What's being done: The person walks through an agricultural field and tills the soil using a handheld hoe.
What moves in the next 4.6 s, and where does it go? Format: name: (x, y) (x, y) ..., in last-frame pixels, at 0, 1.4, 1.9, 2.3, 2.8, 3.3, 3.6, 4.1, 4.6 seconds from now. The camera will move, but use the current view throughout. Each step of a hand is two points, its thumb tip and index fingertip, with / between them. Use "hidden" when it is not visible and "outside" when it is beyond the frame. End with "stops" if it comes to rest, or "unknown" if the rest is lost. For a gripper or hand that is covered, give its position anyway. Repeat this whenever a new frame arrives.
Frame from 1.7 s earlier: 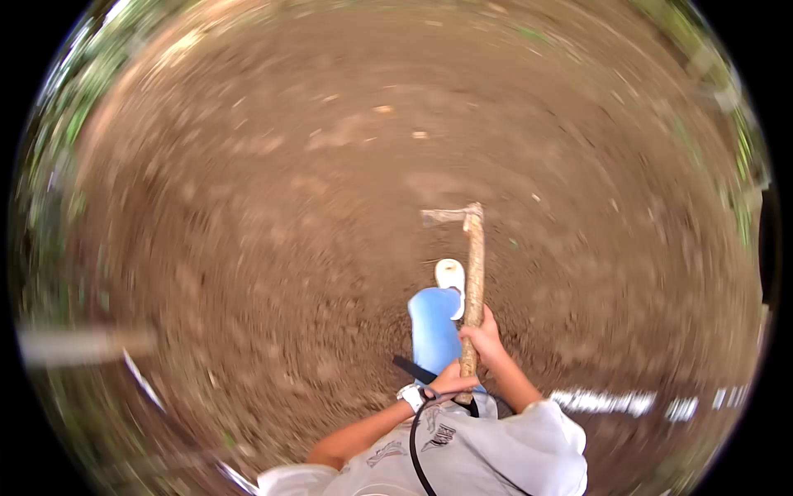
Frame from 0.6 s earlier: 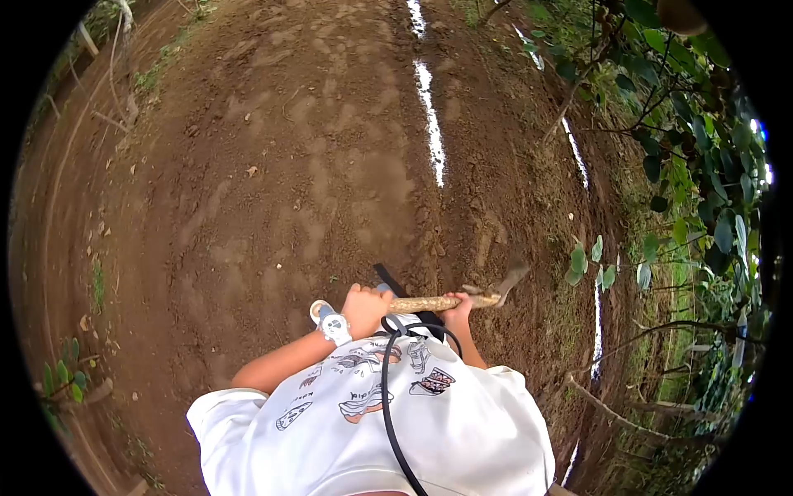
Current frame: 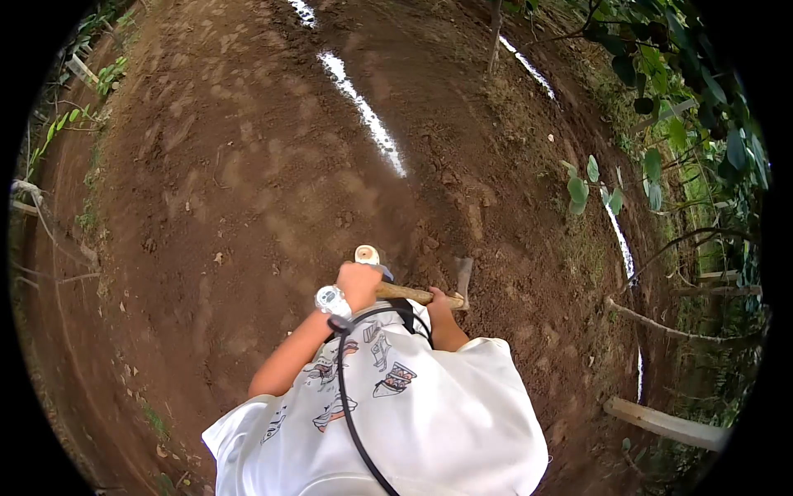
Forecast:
wooden-handled hoe: (421, 296) (295, 249) (256, 262) (250, 238) (244, 212) (273, 224) (354, 225) (395, 178) (402, 230)
left hand: (370, 292)/(373, 278) (282, 184)/(286, 183) (231, 194)/(241, 187) unknown
right hand: (429, 284)/(423, 287) (319, 274)/(317, 277) (280, 284)/(281, 285) unknown

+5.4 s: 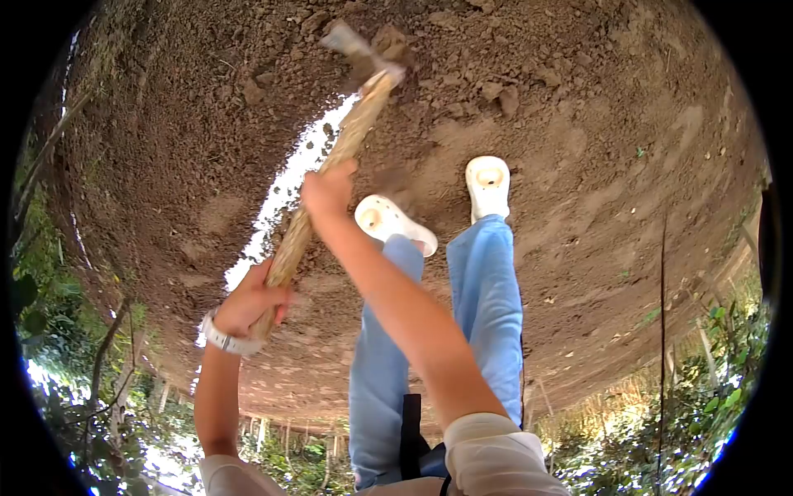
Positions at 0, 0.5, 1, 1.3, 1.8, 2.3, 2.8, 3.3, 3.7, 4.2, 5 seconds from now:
wooden-handled hoe: (344, 146) (388, 157) (581, 25) (548, 29) (438, 108) (313, 200) (260, 268) (226, 282) (270, 114) (334, 190) (367, 179)
left hand: (295, 296)/(296, 273) (355, 332)/(361, 308) (556, 116)/(544, 99) (527, 108)/(520, 99) (394, 220)/(397, 206) (294, 294)/(298, 280) (241, 351)/(240, 342) (265, 380)/(264, 372) (336, 199)/(336, 184) (421, 311)/(419, 296) (427, 301)/(427, 279)
right hand: (316, 176)/(342, 165) (354, 212)/(405, 170) (558, 40)/(593, 39) (526, 46)/(564, 41) (409, 138)/(457, 118) (308, 213)/(344, 196) (248, 295)/(272, 280) (238, 328)/(240, 295) (295, 140)/(287, 89) (373, 241)/(364, 185) (398, 215)/(400, 164)

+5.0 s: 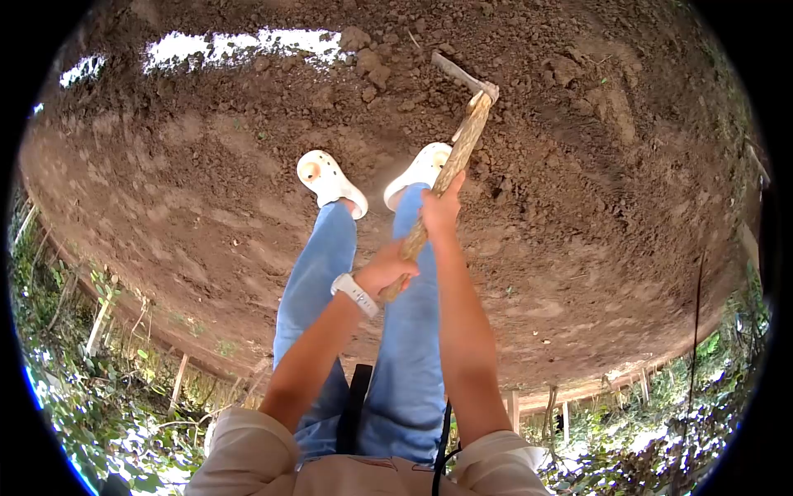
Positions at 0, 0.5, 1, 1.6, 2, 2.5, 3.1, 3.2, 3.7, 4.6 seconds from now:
wooden-handled hoe: (456, 161) (398, 167) (337, 43) (309, 125) (303, 99) (274, 21) (251, 112) (235, 109) (215, 8) (216, 84)
left hand: (418, 271)/(420, 254) (367, 309)/(368, 298) (313, 141)/(323, 125) (280, 255)/(289, 240) (267, 252)/(276, 240) (252, 104)/(265, 89) (221, 232)/(229, 224) (204, 232)/(213, 222) (193, 99)/(207, 84) (173, 195)/(184, 189)
right hand: (427, 192)/(465, 173) (372, 217)/(411, 184) (327, 66)/(367, 41) (292, 178)/(323, 148) (281, 159)/(318, 122) (273, 33)/(305, 6) (238, 161)/(264, 129) (223, 157)/(247, 123) (208, 22)/(234, 9) (203, 126)/(216, 124)

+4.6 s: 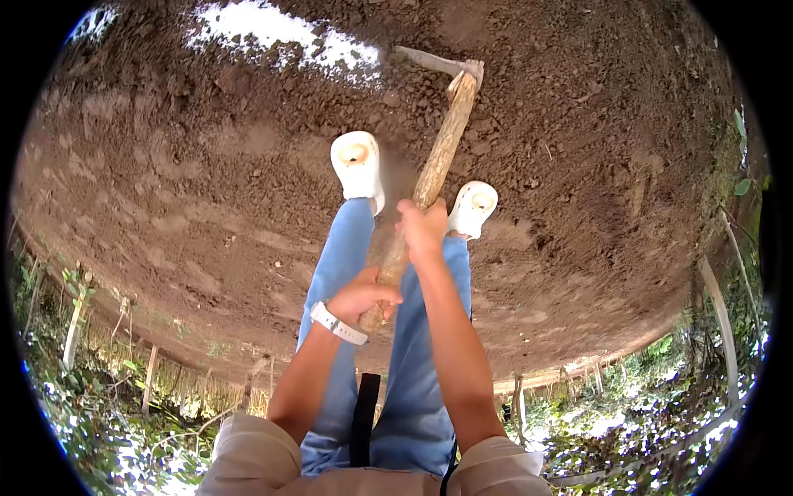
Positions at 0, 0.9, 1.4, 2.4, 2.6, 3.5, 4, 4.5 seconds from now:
wooden-handled hoe: (439, 161) (509, 101) (520, 141) (472, 118) (480, 135) (515, 145) (459, 136) (465, 162)
left hand: (398, 299)/(399, 287) (474, 228)/(468, 214) (455, 306)/(447, 289) (416, 288)/(400, 275) (420, 321)/(404, 305) (424, 278)/(413, 258) (412, 272)/(401, 263) (394, 307)/(380, 296)
right hand: (403, 202)/(415, 201) (473, 127)/(477, 128) (470, 219)/(471, 213) (420, 191)/(425, 189) (423, 220)/(428, 213) (447, 202)/(450, 200) (415, 198)/(415, 201) (408, 238)/(408, 232)

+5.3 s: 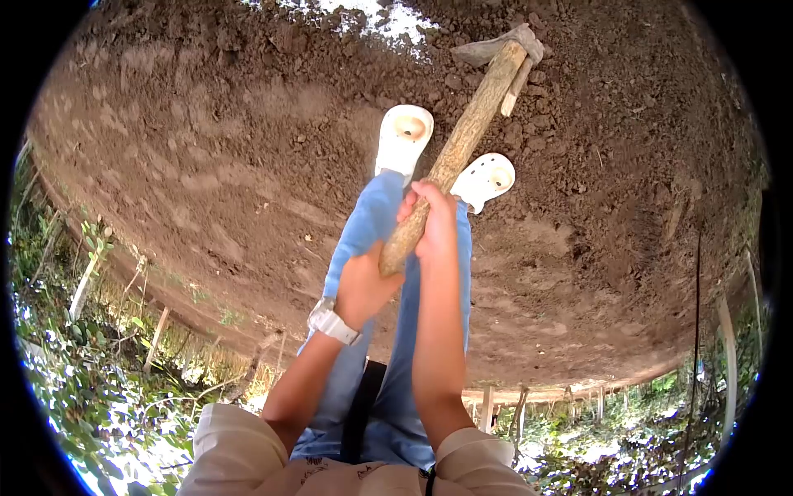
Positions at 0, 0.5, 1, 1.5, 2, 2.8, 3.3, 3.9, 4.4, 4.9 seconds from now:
wooden-handled hoe: (468, 130) (471, 127) (463, 112) (600, 173) (570, 37) (455, 108) (452, 122) (437, 32) (418, 97) (435, 44)
left hand: (402, 275)/(386, 259) (402, 279)/(390, 260) (392, 261)/(383, 244) (431, 255)/(424, 235) (428, 113)/(422, 91) (407, 249)/(399, 247) (391, 285)/(379, 280) (399, 146)/(391, 138) (380, 252)/(373, 251) (378, 213)/(368, 201)
right hand: (418, 187)/(420, 188) (415, 190)/(415, 195) (409, 169)/(409, 174) (509, 209)/(509, 197) (533, 19)/(536, 30) (423, 140)/(436, 143) (409, 164)/(424, 163) (424, 24)/(429, 37) (396, 123)/(409, 138) (422, 47)/(415, 75)

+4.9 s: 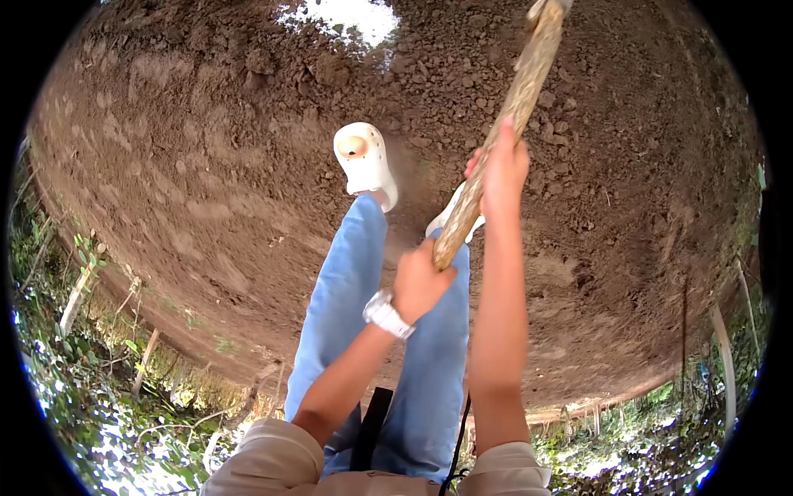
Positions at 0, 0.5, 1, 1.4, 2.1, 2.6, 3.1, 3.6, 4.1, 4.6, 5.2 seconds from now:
wooden-handled hoe: (514, 114) (472, 92) (447, 97) outside (332, 140) (358, 302) (248, 105) (161, 29) (386, 221) (481, 88) (355, 145)
left hand: (448, 265)/(436, 254) (422, 241)/(413, 238) (388, 276)/(377, 268) (345, 127)/(333, 119) (266, 307)/(257, 296) (249, 338)/(247, 314) (143, 107)/(160, 101) unknown
right hand: (508, 117)/(491, 139) (463, 100)/(457, 124) (434, 114)/(430, 139) outside/(391, 12) (304, 177)/(295, 197) (360, 270)/(357, 275) (277, 99)/(273, 106) (208, 21)/(202, 29) (399, 201)/(393, 205) (470, 58)/(458, 55) (307, 108)/(300, 113)

